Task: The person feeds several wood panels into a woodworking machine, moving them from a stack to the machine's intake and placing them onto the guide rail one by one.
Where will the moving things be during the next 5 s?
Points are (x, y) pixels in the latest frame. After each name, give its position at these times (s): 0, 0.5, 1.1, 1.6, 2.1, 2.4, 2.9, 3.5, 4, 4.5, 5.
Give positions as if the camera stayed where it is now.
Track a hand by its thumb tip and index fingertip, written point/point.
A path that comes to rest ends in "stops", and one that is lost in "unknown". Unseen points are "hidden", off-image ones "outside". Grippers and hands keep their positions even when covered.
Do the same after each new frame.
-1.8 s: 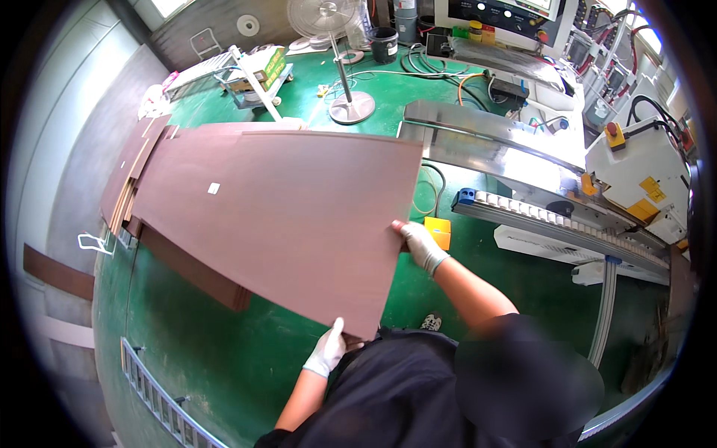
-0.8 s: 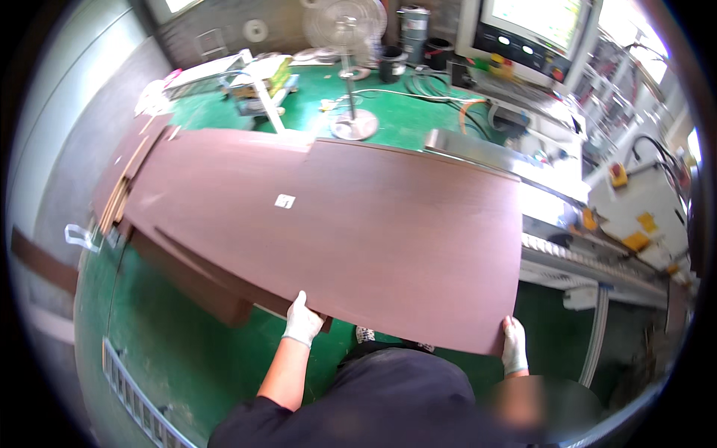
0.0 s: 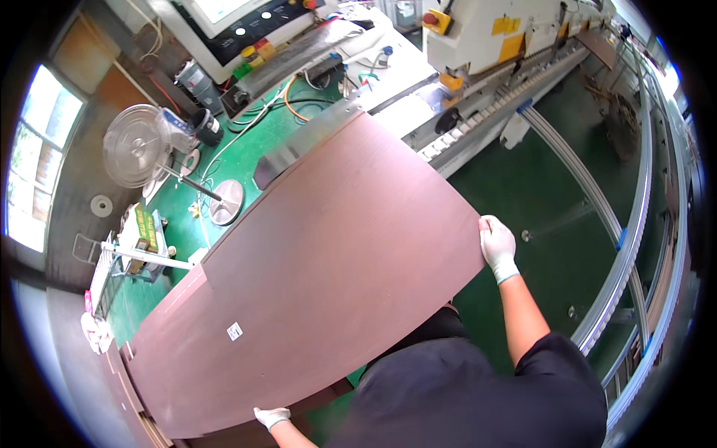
brown wood panel with long cutout: (308, 274) (326, 251) (385, 192) (445, 149) (468, 146) (477, 140) (489, 151) (520, 120) (535, 107) (538, 95) (560, 88)
left hand: (254, 404)/(260, 390) (260, 406)/(269, 393) (287, 385)/(299, 374) (341, 351)/(353, 334) (371, 335)/(379, 320) (366, 342)/(374, 335) (440, 309)/(445, 316) (366, 283)/(323, 282) (390, 209)/(357, 201) (414, 195)/(383, 182) (411, 201)/(376, 178)
right hand: (481, 220)/(482, 221) (504, 199)/(506, 207) (530, 171)/(531, 178) (552, 143)/(553, 147) (547, 150)/(555, 138) (524, 183)/(528, 168) (545, 153)/(548, 141) (534, 176)/(532, 168) (531, 173)/(533, 158) (536, 175)/(536, 162) (546, 143)/(551, 132)

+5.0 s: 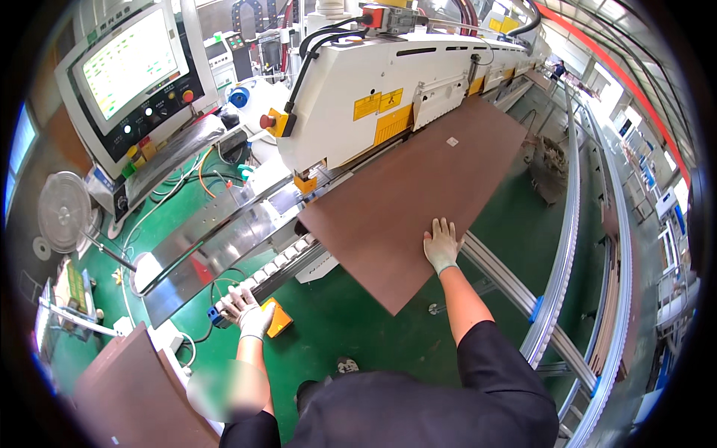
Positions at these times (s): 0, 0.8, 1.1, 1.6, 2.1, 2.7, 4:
brown wood panel with long cutout: (426, 185) (515, 92) stops
brown wood panel with notched corners: (134, 403) (130, 422) (133, 438) outside outside outside outside
left hand: (275, 307)/(241, 284) outside outside outside outside outside outside
right hand: (430, 235)/(439, 220) (375, 365)/(376, 362) (342, 357)/(344, 355) (243, 380)/(249, 379) (205, 411)/(219, 413) (239, 433)/(251, 435) (233, 402)/(245, 406)

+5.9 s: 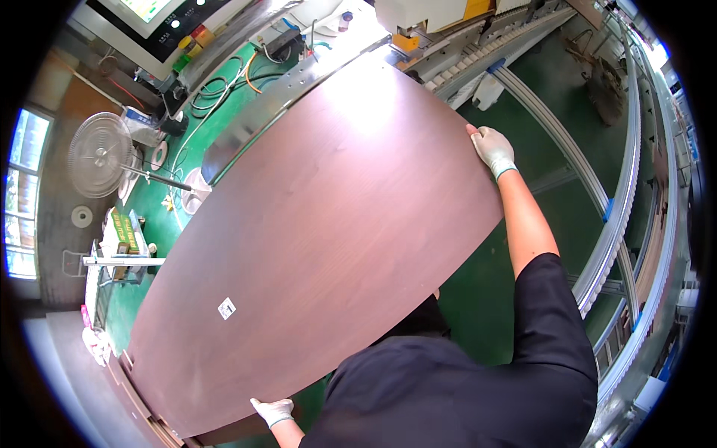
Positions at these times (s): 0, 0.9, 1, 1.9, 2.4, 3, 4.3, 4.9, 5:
brown wood panel with notched corners: (308, 241) (332, 167) (345, 158) (414, 119) (423, 130) (414, 120) (479, 65) (510, 45) (507, 42)
left hand: (251, 398)/(260, 383) (265, 376)/(278, 367) (268, 370)/(282, 363) (351, 311)/(379, 301) (361, 342)/(334, 308) (405, 299)/(380, 262) (345, 139)/(322, 128) (391, 116)/(370, 110) (391, 117)/(372, 113)
right hand: (471, 128)/(480, 140) (484, 107)/(491, 124) (488, 102)/(494, 120) (458, 187)/(460, 157) (501, 156)/(502, 139) (515, 153)/(511, 142) (497, 175)/(495, 167) (507, 164)/(507, 153) (513, 156)/(512, 147)

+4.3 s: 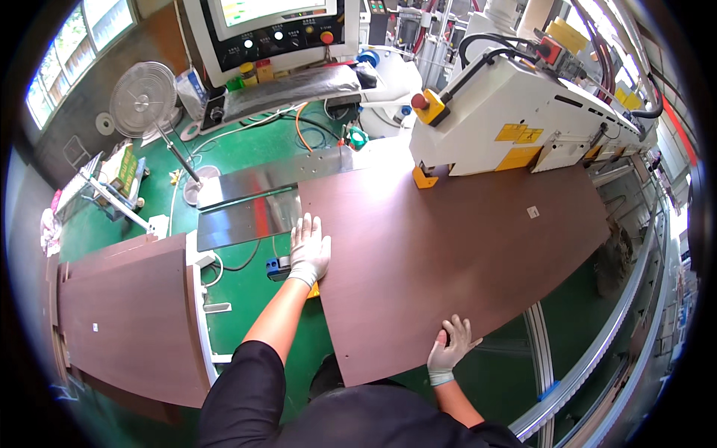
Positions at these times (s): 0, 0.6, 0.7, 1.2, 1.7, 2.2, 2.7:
brown wood panel with notched corners: (459, 246) (509, 230) (512, 223) (532, 213) (549, 181) stops
left hand: (326, 238)/(314, 217) (376, 239)/(363, 223) (376, 240)/(363, 227) (384, 239)/(371, 240) (391, 247)/(381, 240) (238, 230)/(221, 211) (236, 231)/(226, 219)
right hand: (442, 333)/(443, 325) (457, 327)/(462, 317) (468, 321)/(471, 313) (518, 296)/(518, 289) (461, 252)/(472, 239) (395, 230)/(402, 240) (399, 237)/(405, 245)

